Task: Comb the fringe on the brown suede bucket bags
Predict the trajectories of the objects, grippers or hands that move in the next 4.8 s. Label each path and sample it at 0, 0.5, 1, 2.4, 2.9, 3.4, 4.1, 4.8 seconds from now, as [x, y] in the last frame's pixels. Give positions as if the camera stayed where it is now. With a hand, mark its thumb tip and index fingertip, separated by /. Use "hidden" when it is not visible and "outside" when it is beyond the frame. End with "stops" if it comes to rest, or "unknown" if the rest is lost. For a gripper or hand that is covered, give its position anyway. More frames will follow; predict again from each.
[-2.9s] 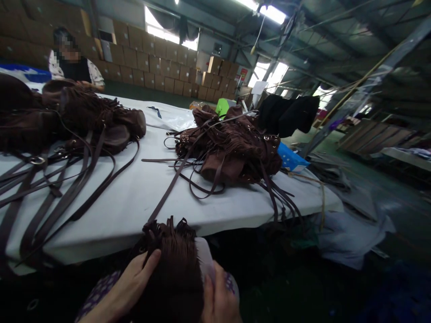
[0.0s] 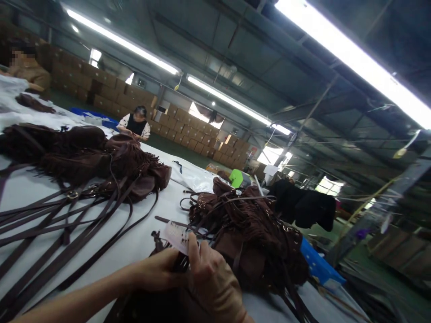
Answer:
brown suede fringed bucket bag: [162, 296] [169, 300] [123, 300] [153, 300] [175, 314] [177, 312] [180, 310] [197, 306]
pale lilac plastic comb: [185, 242] [199, 264] hidden [278, 262] [196, 297] [212, 262] outside [218, 257]
left hand: [188, 276]/[197, 267] [181, 300]/[178, 312] [186, 249]/[181, 258] [168, 253]/[158, 269] [176, 241]/[168, 264] unknown
right hand: [199, 255]/[192, 235] [221, 277]/[210, 261] unknown

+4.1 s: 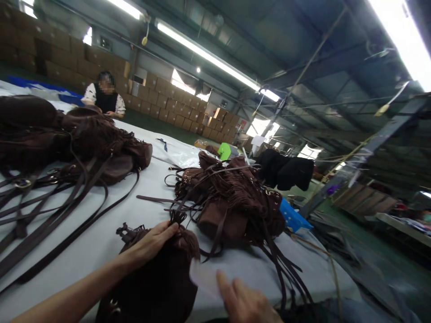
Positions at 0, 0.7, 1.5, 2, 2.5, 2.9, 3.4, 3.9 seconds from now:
brown suede fringed bucket bag: [156, 280] [177, 272] [163, 284] [166, 282] [167, 284] [171, 291] [173, 309] [179, 310]
pale lilac plastic comb: [210, 284] [200, 225] [238, 256] [242, 230] [201, 258] [207, 257] [193, 283] [226, 283]
left hand: [181, 222]/[179, 237] [186, 235]/[181, 204] [180, 263]/[180, 270] [177, 295]/[185, 298] outside/[138, 308] [150, 274]/[152, 272] [160, 281]/[158, 264] [162, 288]/[157, 263]
right hand: [238, 287]/[223, 267] [209, 223]/[204, 211] [254, 265]/[247, 253] [249, 247]/[242, 235] [210, 271]/[206, 256] [217, 271]/[213, 259] [209, 296]/[200, 279] [238, 295]/[228, 277]

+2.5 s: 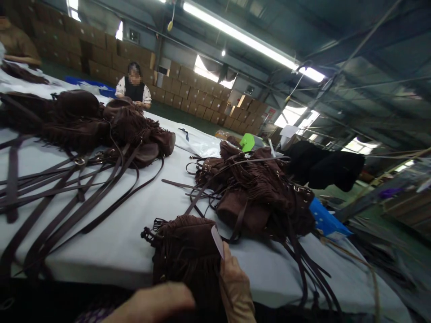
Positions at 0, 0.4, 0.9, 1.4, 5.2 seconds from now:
brown suede fringed bucket bag: [187, 260] [191, 266] [193, 281] [198, 283] hidden
pale lilac plastic comb: [219, 244] [225, 244] [211, 264] [243, 271] hidden
left hand: [158, 297]/[164, 273] [173, 248]/[174, 247] [182, 255]/[180, 240] [184, 260]/[179, 240] unknown
right hand: [228, 257]/[224, 243] [234, 258]/[231, 246] [226, 279]/[217, 262] [255, 284]/[245, 266] unknown

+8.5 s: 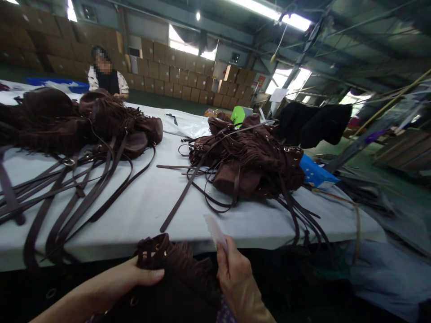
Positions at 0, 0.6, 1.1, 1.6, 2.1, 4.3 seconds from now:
brown suede fringed bucket bag: [174, 287] [169, 300] [151, 266] [167, 296] [166, 305] [158, 306]
pale lilac plastic comb: [218, 239] [194, 257] [278, 209] [200, 264] [233, 263] [275, 265]
left hand: [160, 273]/[172, 261] [165, 300]/[172, 283] [123, 259]/[136, 231] [164, 282]/[166, 263] [150, 275]/[148, 265] [147, 289]/[147, 266]
right hand: [220, 244]/[215, 241] [209, 274]/[196, 263] [277, 213]/[270, 208] [211, 281]/[198, 264] [239, 277]/[231, 265] [291, 294]/[280, 282]

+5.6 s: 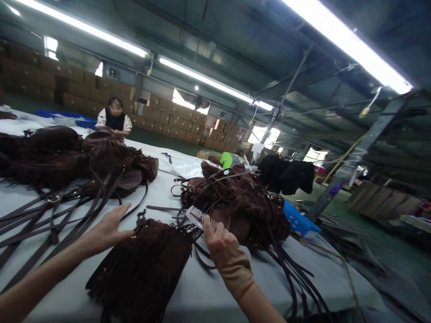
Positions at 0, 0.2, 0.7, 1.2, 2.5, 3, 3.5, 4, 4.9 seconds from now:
brown suede fringed bucket bag: [147, 269] [151, 267] [143, 270] [140, 273] [208, 259] [180, 281] [159, 275] [168, 274] [161, 261]
pale lilac plastic comb: [205, 223] [200, 218] [220, 254] [298, 274] [253, 210] [257, 246] [267, 275] [211, 252] [197, 254]
left hand: [146, 224]/[144, 204] [188, 240]/[193, 228] [195, 264]/[182, 271] [165, 243]/[165, 249] [213, 213]/[203, 186] [229, 262]/[220, 267] [204, 223]/[200, 233] [214, 224]/[215, 230] [177, 272]/[185, 231]
right hand: [215, 230]/[207, 217] [211, 224]/[201, 211] [235, 256]/[222, 246] [299, 282]/[289, 268] [259, 208]/[248, 198] [281, 250]/[262, 240] [266, 275]/[263, 279] [204, 229]/[196, 242] [199, 249]/[187, 256]

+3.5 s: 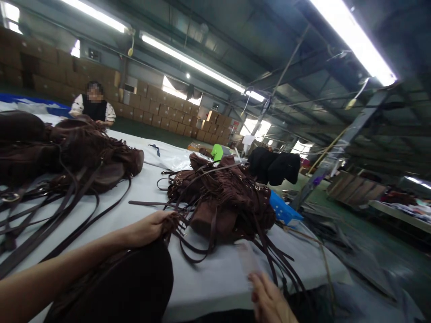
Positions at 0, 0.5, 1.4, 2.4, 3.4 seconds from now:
brown suede fringed bucket bag: [125, 283] [136, 280] [137, 261] [153, 312] outside
pale lilac plastic comb: [251, 267] [189, 251] [178, 251] [189, 316] hidden
left hand: [182, 219]/[179, 230] [194, 219]/[196, 226] [156, 271]/[167, 226] [191, 293]/[196, 272] [155, 289]/[148, 287]
right hand: [249, 268]/[247, 271] [182, 226]/[173, 241] [180, 246]/[168, 253] [192, 320]/[184, 311] unknown

